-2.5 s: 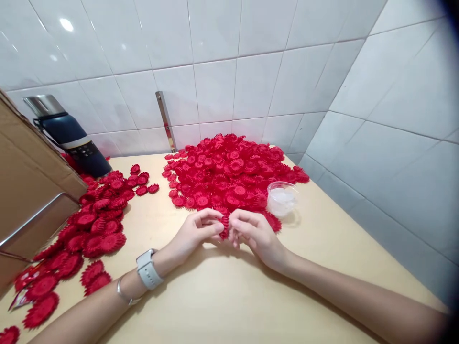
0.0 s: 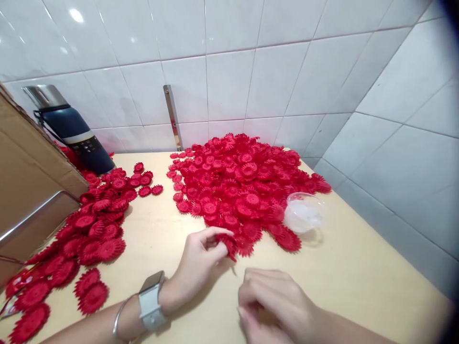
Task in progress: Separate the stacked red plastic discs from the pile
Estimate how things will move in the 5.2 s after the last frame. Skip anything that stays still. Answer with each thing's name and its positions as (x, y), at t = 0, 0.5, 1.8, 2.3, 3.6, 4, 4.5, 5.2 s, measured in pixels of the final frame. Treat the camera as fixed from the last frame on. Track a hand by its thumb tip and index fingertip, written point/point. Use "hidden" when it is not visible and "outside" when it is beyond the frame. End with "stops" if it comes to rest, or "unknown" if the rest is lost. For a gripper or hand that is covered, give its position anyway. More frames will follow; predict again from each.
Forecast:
stack of red plastic discs: (228, 246) (217, 231) (220, 235) (224, 243) (237, 253) (237, 251) (239, 253) (252, 303)
heap of red plastic discs: (240, 183) (235, 178) (224, 176) (227, 178) (247, 168) (248, 169) (232, 171) (233, 167)
left hand: (231, 246)/(239, 239) (221, 231)/(225, 231) (221, 240)/(225, 238) (226, 247)/(231, 247) (231, 257)/(245, 252) (235, 258)/(243, 258) (231, 256)/(245, 252) (248, 301)/(263, 302)
right hand: (248, 309)/(249, 333) (237, 230)/(221, 208) (223, 135)/(228, 128) (214, 127)/(223, 114) (165, 179)/(162, 163) (171, 170)/(171, 165) (206, 138)/(207, 134) (227, 245)/(231, 203)

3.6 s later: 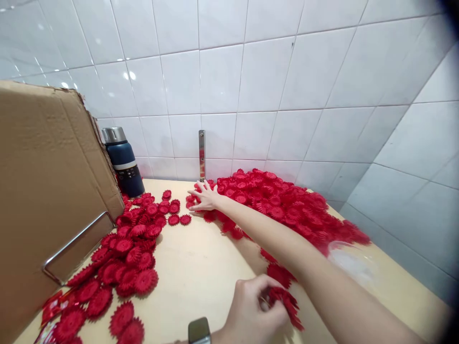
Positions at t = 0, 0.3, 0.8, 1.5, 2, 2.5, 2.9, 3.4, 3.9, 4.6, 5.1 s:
stack of red plastic discs: (284, 303) (282, 301) (287, 304) outside outside outside outside (269, 275) (287, 301) (300, 324) (231, 224)
heap of red plastic discs: (276, 205) (277, 206) (260, 207) (266, 204) (264, 203) (263, 200) (255, 200) (269, 202) stops
left hand: (278, 307)/(293, 303) (280, 310)/(291, 310) (277, 307)/(294, 304) outside outside outside outside (275, 279)/(278, 272) (288, 306)/(297, 309) (295, 323)/(306, 330) (237, 222)/(236, 223)
right hand: (194, 207)/(191, 191) (198, 198)/(198, 194) (235, 173)/(235, 169) (270, 291)/(269, 242) (250, 235)/(263, 205) (253, 213)/(253, 208) (250, 161)/(251, 158) (258, 174)/(254, 173) (299, 311)/(312, 332) outside unknown

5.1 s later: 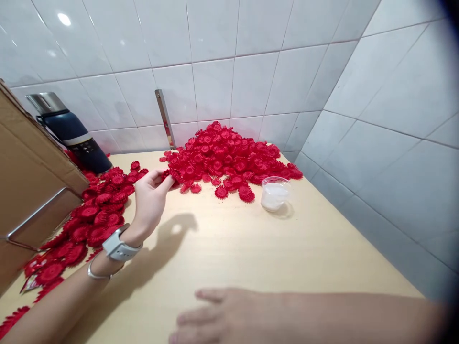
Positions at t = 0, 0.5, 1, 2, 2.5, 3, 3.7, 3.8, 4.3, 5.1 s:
stack of red plastic discs: (171, 177) (160, 186) (161, 190) (179, 201) (177, 219) (177, 223) (156, 194) (151, 185) (146, 164) (169, 178)
clear plastic cup: (275, 193) (275, 193) (275, 193) (283, 182) stops
left hand: (175, 175)/(176, 176) (163, 184)/(163, 181) (164, 188)/(163, 184) (180, 199)/(181, 196) (180, 216)/(181, 214) (179, 219)/(181, 216) (159, 192)/(160, 188) (154, 182)/(156, 180) (151, 163)/(153, 162) (172, 177)/(174, 177)
right hand: outside (202, 252)/(184, 220) (223, 228)/(211, 205) (277, 183)/(282, 161) (271, 220)/(300, 207) (202, 214)/(214, 194) (203, 207)/(193, 195) (198, 203)/(189, 189) (146, 240)/(141, 223) (196, 199)/(188, 189)

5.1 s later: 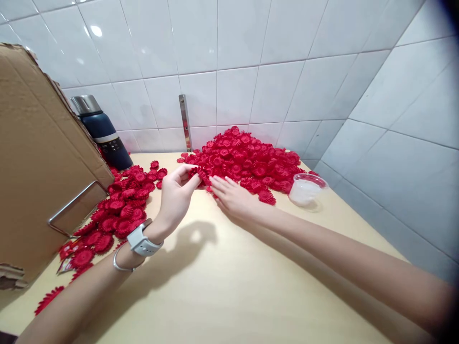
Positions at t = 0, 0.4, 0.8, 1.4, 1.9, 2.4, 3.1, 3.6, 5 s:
stack of red plastic discs: (201, 176) (213, 179) (217, 186) (231, 208) (249, 240) (246, 212) (241, 217) (234, 215) (241, 221)
red plastic disc: hidden hidden hidden hidden (225, 219) (225, 219) (221, 221) (239, 294) (239, 294)
left hand: (204, 175)/(205, 175) (216, 180)/(219, 177) (220, 185)/(223, 184) (228, 210)/(232, 211) (226, 224)/(229, 226) (226, 216)/(230, 215) (236, 223)/(237, 228) (236, 222)/(236, 204) (246, 228)/(246, 215)
right hand: (216, 199)/(208, 188) (231, 170)/(235, 174) (229, 169)/(234, 172) (232, 212)/(243, 222) (249, 244)/(257, 257) (246, 216)/(240, 215) (246, 218)/(241, 216) (243, 222)/(243, 225) (243, 223)/(246, 224)

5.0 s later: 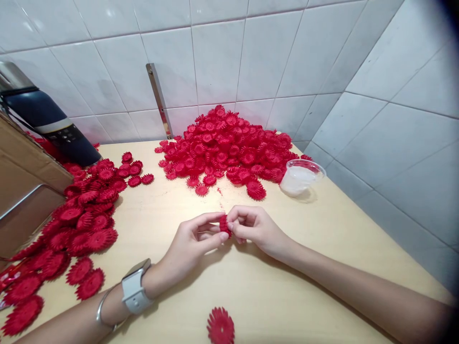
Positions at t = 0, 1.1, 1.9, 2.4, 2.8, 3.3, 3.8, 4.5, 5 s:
stack of red plastic discs: (224, 226) (218, 234) (216, 219) (221, 220) (223, 221) (223, 221) (221, 219) (214, 223) (208, 218)
left hand: (230, 236)/(230, 218) (217, 231)/(223, 226) (218, 222)/(222, 213) (221, 224)/(225, 212) (221, 226)/(228, 213) (215, 221)/(223, 210) (220, 224)/(222, 211) (216, 223)/(220, 222) (210, 216)/(212, 215)
right hand: (227, 228)/(231, 230) (227, 241)/(238, 253) (225, 224)/(227, 228) (224, 219)/(226, 227) (225, 218)/(228, 226) (225, 222)/(225, 225) (225, 224)/(225, 225) (225, 227)/(231, 233) (232, 227)/(239, 233)

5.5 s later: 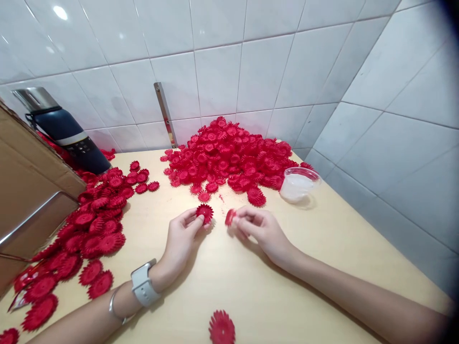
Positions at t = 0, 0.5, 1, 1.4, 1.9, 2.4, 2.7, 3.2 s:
stack of red plastic discs: (204, 215) (222, 224) (223, 228) (216, 229) (215, 229) (218, 227) (221, 227) (222, 228)
left hand: (209, 214)/(211, 213) (228, 235)/(232, 220) (228, 235)/(233, 224) (216, 226)/(219, 231) (214, 225)/(217, 229) (218, 225)/(223, 221) (223, 230)/(228, 223) (225, 232)/(229, 225)
right hand: (234, 216)/(236, 221) (225, 233)/(225, 233) (228, 235)/(229, 236) (234, 248)/(232, 244) (246, 268)/(244, 263) (235, 213)/(237, 212) (221, 231)/(223, 228) (223, 227)/(225, 229)

